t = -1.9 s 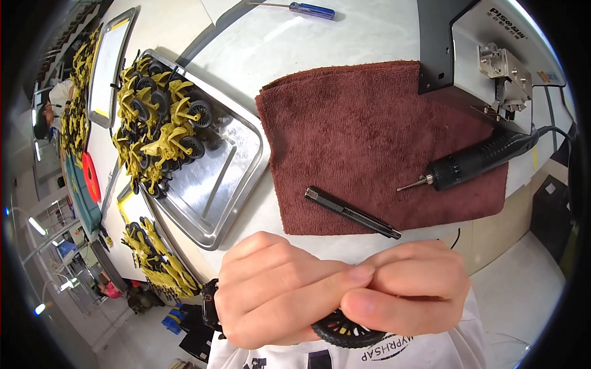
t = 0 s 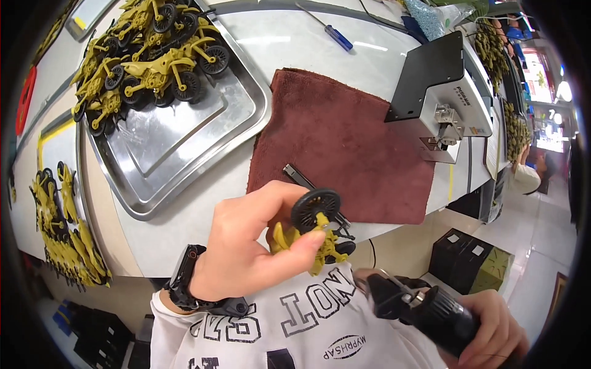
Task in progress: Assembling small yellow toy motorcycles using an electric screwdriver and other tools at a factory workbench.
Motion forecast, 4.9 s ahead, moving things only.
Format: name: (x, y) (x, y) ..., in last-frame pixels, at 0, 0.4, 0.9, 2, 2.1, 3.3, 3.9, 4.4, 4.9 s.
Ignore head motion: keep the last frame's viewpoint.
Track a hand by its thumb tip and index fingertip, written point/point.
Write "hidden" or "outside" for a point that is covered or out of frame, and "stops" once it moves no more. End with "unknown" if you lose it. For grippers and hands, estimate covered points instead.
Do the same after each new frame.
yellow toy motorcycle: (309, 240) (304, 236) (306, 236) (279, 198) (280, 196) (269, 172) (282, 165) (290, 165) (291, 165)
black electric screwdriver: (454, 327) (421, 301) (413, 299) (516, 207) (517, 200) (497, 171) (509, 182) (512, 151) (515, 147)
left hand: (309, 233)/(303, 205) (322, 232)/(313, 208) (321, 231)/(310, 208) (261, 171)/(268, 155) (256, 169)/(266, 151) (257, 172)/(268, 150) (292, 194)/(288, 146) (299, 191)/(296, 150) (296, 196)/(299, 148)

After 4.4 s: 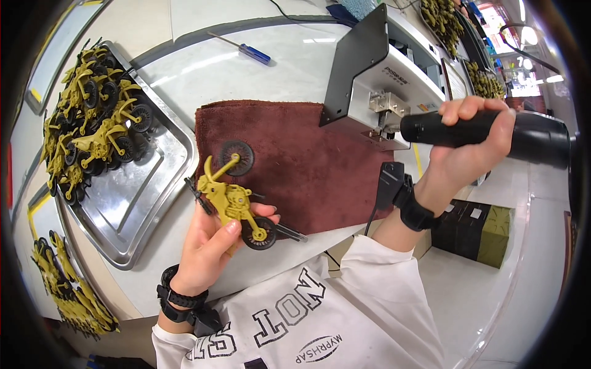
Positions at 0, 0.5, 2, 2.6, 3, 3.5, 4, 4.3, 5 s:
yellow toy motorcycle: (231, 199) (230, 200) (262, 202) (248, 181) (237, 179) stops
black electric screwdriver: (480, 132) (484, 126) (353, 306) (410, 279) (410, 283) (420, 288) (405, 292) (409, 291) (406, 277)
left hand: (241, 224)/(238, 181) (238, 230)/(238, 179) (262, 240)/(268, 205) (255, 224)/(233, 178) (305, 297)/(307, 270) (288, 277)/(287, 274) (268, 268)/(268, 264) (271, 269)/(267, 269) (277, 268)/(275, 259)
right hand: (512, 116)/(488, 98) (516, 103)/(497, 96) outside/(400, 334) (463, 342)/(483, 280) (469, 340)/(485, 279) (477, 344)/(496, 286) (448, 361)/(476, 295) (454, 360)/(482, 293) (459, 352)/(481, 244)

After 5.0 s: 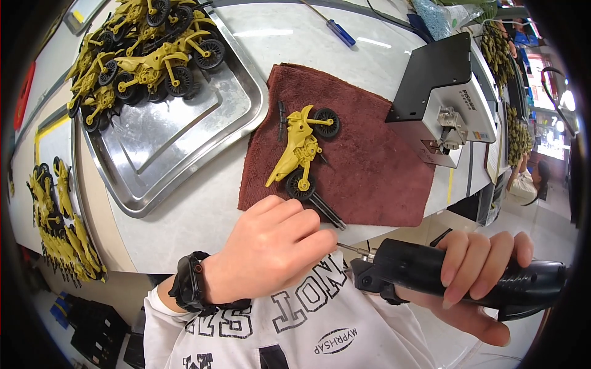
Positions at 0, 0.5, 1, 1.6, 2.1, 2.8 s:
yellow toy motorcycle: (302, 149) (302, 149) (302, 149) (348, 182) (358, 171) (344, 205)
black electric screwdriver: (460, 275) (458, 312) (476, 262) (471, 265) (482, 271) (474, 294)
left hand: (317, 251)/(323, 240) (330, 275)/(334, 264) (304, 194)/(272, 152) (309, 204)/(336, 158) (339, 213)/(360, 194) (317, 219)/(341, 182)
right hand: (490, 346)/(522, 252) (456, 360)/(553, 263) (498, 308)/(542, 237) (501, 310)/(537, 250) (509, 308)/(537, 262) (503, 337)/(540, 282)

